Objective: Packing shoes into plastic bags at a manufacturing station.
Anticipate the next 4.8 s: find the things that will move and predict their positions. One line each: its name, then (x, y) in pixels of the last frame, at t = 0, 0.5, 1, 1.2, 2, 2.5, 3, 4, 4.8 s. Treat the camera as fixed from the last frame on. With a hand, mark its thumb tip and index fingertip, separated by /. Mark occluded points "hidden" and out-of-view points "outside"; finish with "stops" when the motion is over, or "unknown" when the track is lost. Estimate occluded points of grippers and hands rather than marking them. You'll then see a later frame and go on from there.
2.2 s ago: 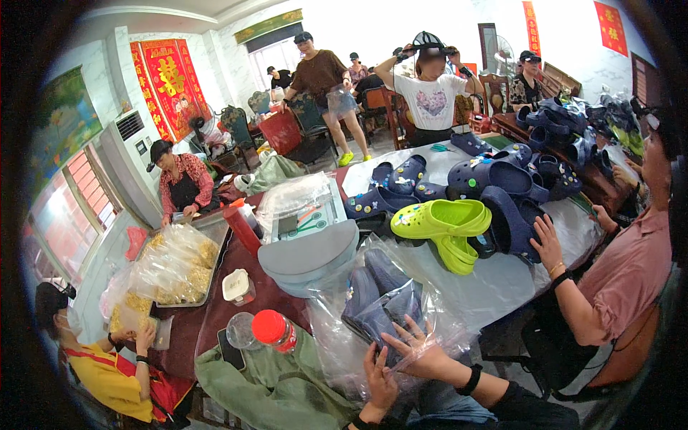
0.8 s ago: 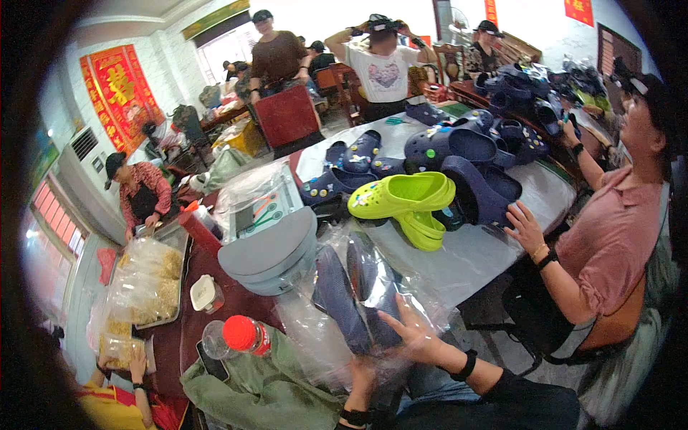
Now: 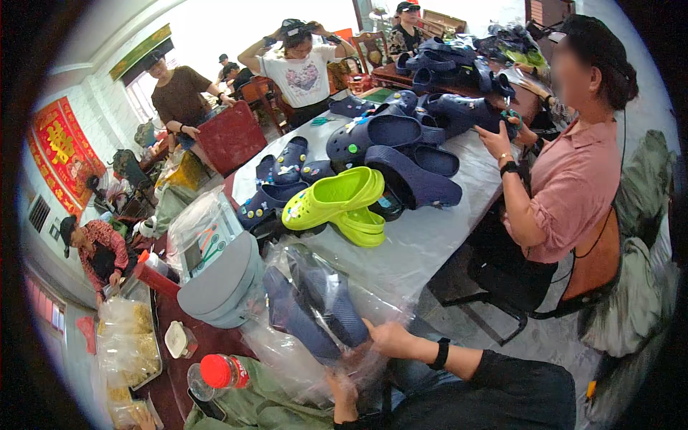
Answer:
navy clog with charms: (296, 314) (296, 314) (297, 323) (306, 327) (302, 314) (311, 309) (299, 319) (303, 349) (347, 311)
navy clog with charms: (331, 296) (322, 296) (321, 293) (320, 291) (323, 289) (331, 287) (322, 296) (331, 321) hidden
clear plastic bag: (320, 312) (315, 314) (318, 315) (323, 315) (321, 310) (325, 305) (317, 313) (320, 340) (344, 310)
green woven sack: (253, 408) (253, 408) (253, 408) (253, 408) (253, 408) (253, 408) (253, 408) (253, 408) (264, 429)
left hand: (344, 361)/(340, 351) (347, 363)/(345, 352) (360, 353)/(353, 343) (361, 352)/(355, 342) (373, 361)/(370, 351) (328, 363)/(325, 355) (333, 352)/(344, 344) (338, 377)/(352, 365) outside
right hand: (365, 345)/(361, 316) (348, 357)/(354, 313) (336, 365)/(338, 320) (337, 366)/(336, 324) (340, 355)/(337, 316) (346, 344)/(349, 305) (337, 354)/(343, 315) (368, 397)/(337, 358) (450, 273)/(436, 261)

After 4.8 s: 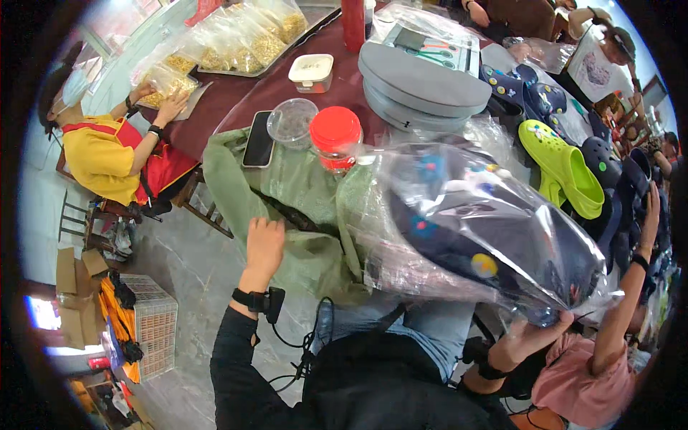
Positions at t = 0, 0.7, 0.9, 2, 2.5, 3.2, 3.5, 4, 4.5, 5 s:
navy clog with charms: (484, 231) (292, 227) (271, 242) hidden hidden hidden hidden hidden hidden hidden
clear plastic bag: (484, 228) (286, 225) (271, 239) hidden hidden hidden hidden hidden hidden hidden
green woven sack: (290, 210) (297, 199) (300, 199) (289, 217) (307, 206) (340, 210) stops
lime green clog: (561, 163) (561, 163) (561, 163) (561, 163) (561, 163) (562, 164) (562, 167) (526, 258) (469, 318) (466, 309)
left hand: (278, 248)/(281, 224) (243, 260)/(238, 236) (240, 257)/(242, 234) (225, 285)/(228, 268) (274, 271)/(283, 264) (433, 251)/(443, 232) (432, 246)/(442, 229) (420, 241)/(438, 211) (413, 227)/(427, 213) (436, 206)/(447, 197)
right hand: (558, 317)/(560, 298) (296, 246)/(308, 214) (277, 260)/(280, 221) (313, 285)/(316, 251) (325, 288)/(330, 277) (570, 203)/(579, 191) (566, 212)/(570, 207) (542, 321)/(542, 306) (500, 363)/(496, 352) (491, 355)/(486, 341)

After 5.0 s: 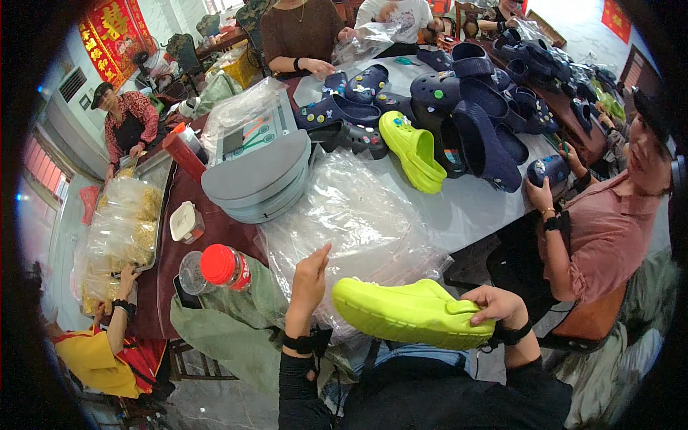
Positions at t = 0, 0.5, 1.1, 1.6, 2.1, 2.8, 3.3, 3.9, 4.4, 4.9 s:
lime green clog: (414, 313) (414, 297) (396, 275) (384, 229) (367, 218) (356, 191) (356, 201) stops
lime green clog: (412, 152) (412, 152) (412, 152) (412, 152) (412, 152) (412, 152) (416, 153) (487, 233) (409, 280) (370, 267)
clear plastic bag: (344, 242) (346, 234) (357, 241) (354, 228) (346, 226) (342, 222) (345, 226) (340, 225) (336, 228) (332, 226)
left hand: (327, 261)/(330, 247) (341, 266)/(347, 244) (390, 291)/(394, 265) (383, 300)/(386, 272) (331, 289)/(327, 271) (345, 277)/(331, 265) (361, 282)/(334, 267) (351, 284)/(335, 263) (361, 286)/(348, 265) (345, 280)/(340, 260)
right hand: (469, 324)/(456, 318) (439, 324)/(423, 311) (417, 324)/(406, 305) (388, 269)/(381, 253) (375, 246)/(371, 233) (383, 258)/(374, 234) (441, 172)/(427, 175) (499, 271)/(486, 260) (470, 294)/(473, 275) (411, 319)/(435, 280)

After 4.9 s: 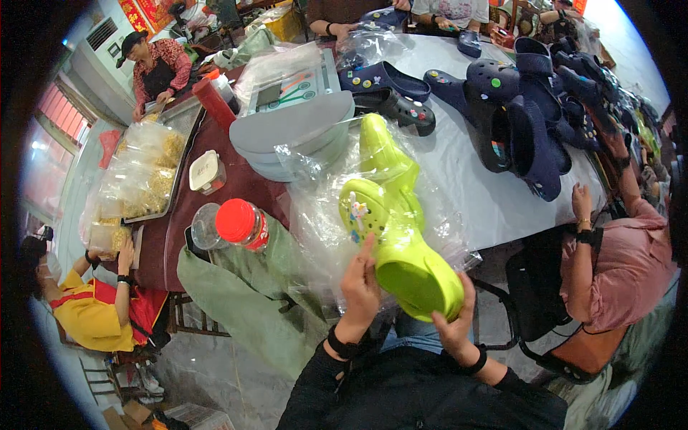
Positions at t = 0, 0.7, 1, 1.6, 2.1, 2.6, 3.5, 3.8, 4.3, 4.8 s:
green woven sack: (253, 301) (253, 301) (253, 301) (253, 301) (253, 301) (253, 301) (256, 293) (207, 310) (236, 302) (236, 297)
lime green clog: (391, 167) (391, 167) (391, 167) (391, 167) (410, 205) (408, 212) hidden hidden hidden hidden
lime green clog: (400, 249) (372, 225) (362, 202) (357, 198) (359, 218) (365, 227) (404, 210) (301, 294) (245, 333) (238, 333)
clear plastic bag: (365, 199) (374, 205) (371, 204) (375, 203) (380, 213) (373, 227) (401, 197) (282, 282) (235, 334) (239, 331)
left hand: (371, 259)/(368, 237) (376, 273)/(378, 252) (385, 285)/(391, 265) (361, 278)/(362, 264) (368, 304)/(372, 293) (376, 310)/(380, 303) (287, 311)/(254, 316) (262, 305)/(251, 304) (191, 356)/(192, 351) (184, 327)/(175, 324)
right hand: (429, 311)/(462, 275) (393, 311)/(405, 265) (388, 279)/(388, 246) (401, 291)/(412, 259) (379, 297)/(372, 264) (379, 326)/(376, 287) (479, 245)/(474, 218) (407, 278)/(384, 260) (285, 336)/(272, 302) (263, 341)/(240, 322)

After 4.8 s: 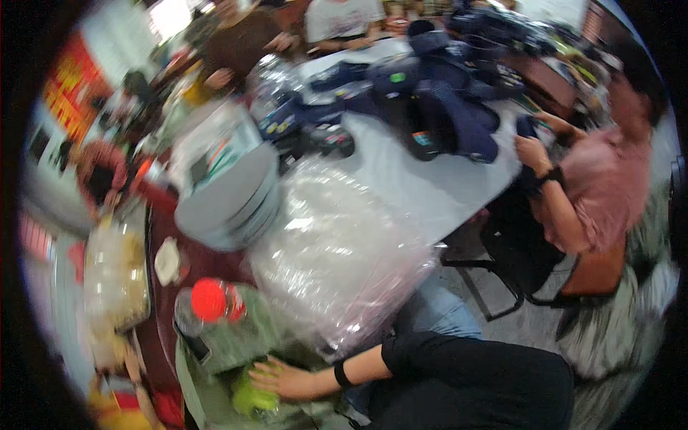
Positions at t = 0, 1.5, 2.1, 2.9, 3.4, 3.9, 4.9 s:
navy clog with charms: (457, 120) (470, 145) (354, 226) (411, 237) (407, 289) (420, 303) (404, 269)
clear plastic bag: (339, 258) (339, 258) (339, 258) (339, 258) (337, 230) (342, 229) (349, 238)
left hand: (207, 403)/(197, 402) (229, 385)/(205, 387) (356, 292)/(345, 272) (345, 285)/(319, 258) (315, 271)/(315, 259) (320, 276)/(315, 256) (405, 321)/(419, 299)
right hand: (282, 393)/(253, 382) (475, 191)/(481, 175) (367, 282)/(356, 267) (465, 252)/(449, 243) (464, 298)/(442, 292) (442, 290)/(423, 285) (429, 277)/(412, 271)

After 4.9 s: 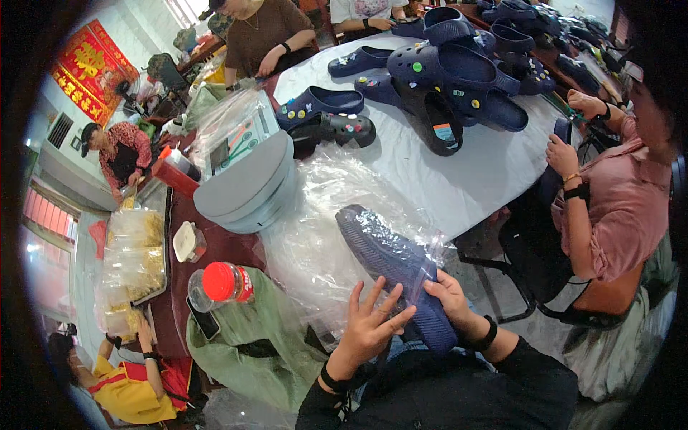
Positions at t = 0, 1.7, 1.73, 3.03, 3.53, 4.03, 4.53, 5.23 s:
navy clog with charms: (398, 274) (424, 323) (423, 324) (371, 226) (377, 224) stops
left hand: (398, 324)/(412, 305) (323, 283)/(294, 270) (331, 281)/(295, 268) (341, 288)/(323, 271) (322, 283)/(315, 268) (363, 288)/(323, 267) (331, 279)/(327, 267) (345, 288)/(314, 271)
right hand: (426, 283)/(411, 275) (462, 304)/(436, 307) (462, 306)/(436, 309) (380, 237)/(374, 224) (416, 320)/(410, 291) (404, 304)/(381, 286) (442, 192)/(429, 181) (417, 147)/(416, 119)

